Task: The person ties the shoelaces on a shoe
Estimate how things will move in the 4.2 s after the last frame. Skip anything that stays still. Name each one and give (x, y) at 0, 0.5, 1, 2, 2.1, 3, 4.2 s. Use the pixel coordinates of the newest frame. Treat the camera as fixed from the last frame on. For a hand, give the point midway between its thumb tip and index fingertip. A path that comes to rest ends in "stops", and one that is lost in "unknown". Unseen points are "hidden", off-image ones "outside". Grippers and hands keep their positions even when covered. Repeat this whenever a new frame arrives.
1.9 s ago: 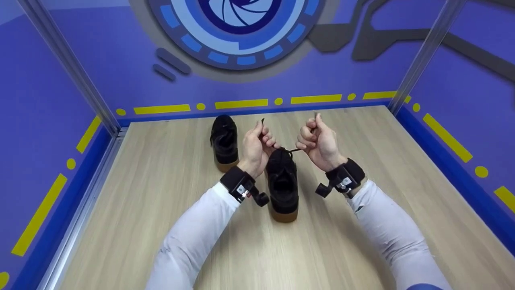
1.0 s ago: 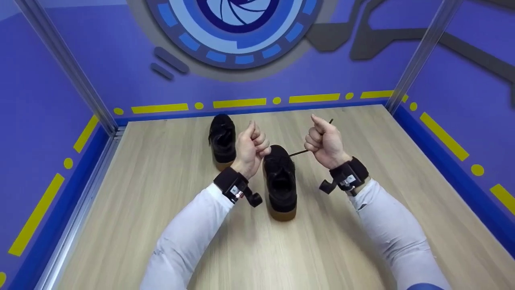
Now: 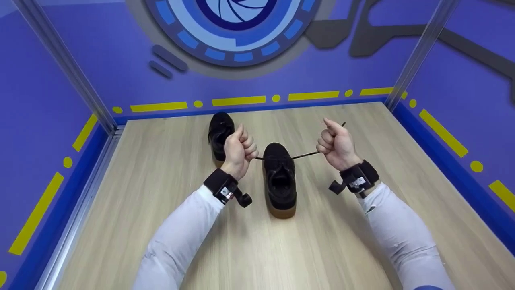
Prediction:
left hand: (244, 138) (240, 141) (236, 151) (276, 173) (276, 175) (272, 177) (286, 162)
right hand: (334, 132) (340, 135) (341, 142) (300, 167) (297, 169) (299, 176) (298, 179)

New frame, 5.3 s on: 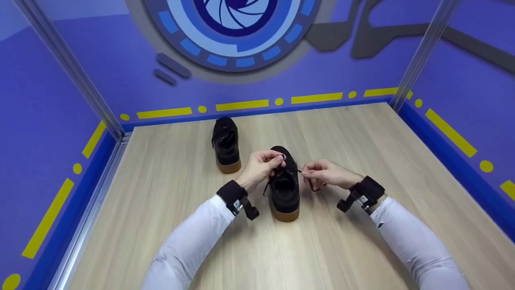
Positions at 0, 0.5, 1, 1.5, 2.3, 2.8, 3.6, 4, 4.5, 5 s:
black shoelace: (288, 167) (290, 164) (291, 160) (289, 153) (276, 148) (266, 155) (276, 155) (281, 160) stops
right hand: (307, 180) (316, 168) (316, 147) (302, 129) (267, 122) (250, 144) (271, 150) (282, 158) stops

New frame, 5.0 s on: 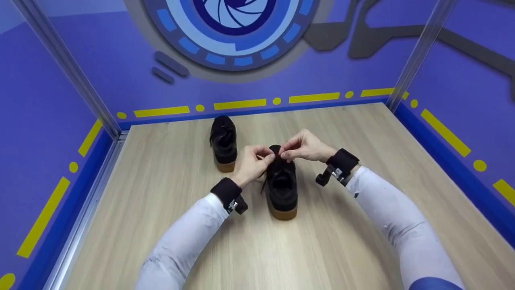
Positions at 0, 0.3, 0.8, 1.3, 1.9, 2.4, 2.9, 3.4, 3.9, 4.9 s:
left hand: (277, 159) (273, 166) (274, 160) (277, 163) (281, 156) (286, 159) (291, 161) (279, 164) (287, 162) (286, 163)
right hand: (284, 159) (284, 158) (285, 159) (284, 160) (283, 160) (284, 160) (284, 159) (286, 160) (285, 159) (288, 172)

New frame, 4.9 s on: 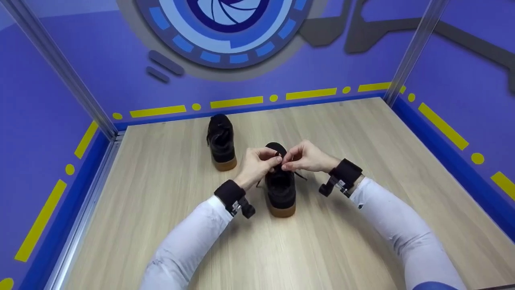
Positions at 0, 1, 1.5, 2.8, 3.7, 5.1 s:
left hand: (283, 161) (284, 162) (281, 162) (282, 163) (283, 164) (276, 170)
right hand: (286, 170) (284, 161) (283, 164) (286, 158) (287, 165) (292, 162)

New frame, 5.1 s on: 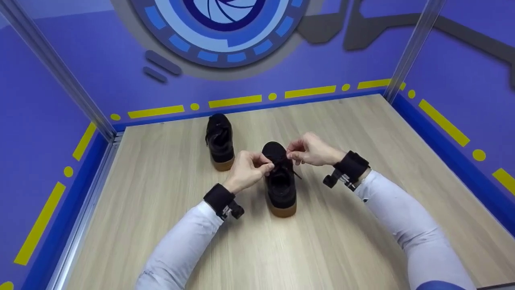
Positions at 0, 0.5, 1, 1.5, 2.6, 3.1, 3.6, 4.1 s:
black sneaker with gum sole: (280, 180) (280, 180) (280, 180) (280, 180) (277, 176) (274, 169) (271, 160) (267, 151)
black shoelace: (280, 164) (278, 165) (278, 168) (277, 167) (276, 165) (272, 156) (269, 148) (265, 139)
left hand: (275, 169) (271, 170) (268, 175) (268, 170) (275, 177) (272, 170) (268, 162) (263, 152)
right hand: (291, 162) (292, 162) (294, 169) (295, 167) (289, 174) (286, 166) (282, 157) (277, 149)

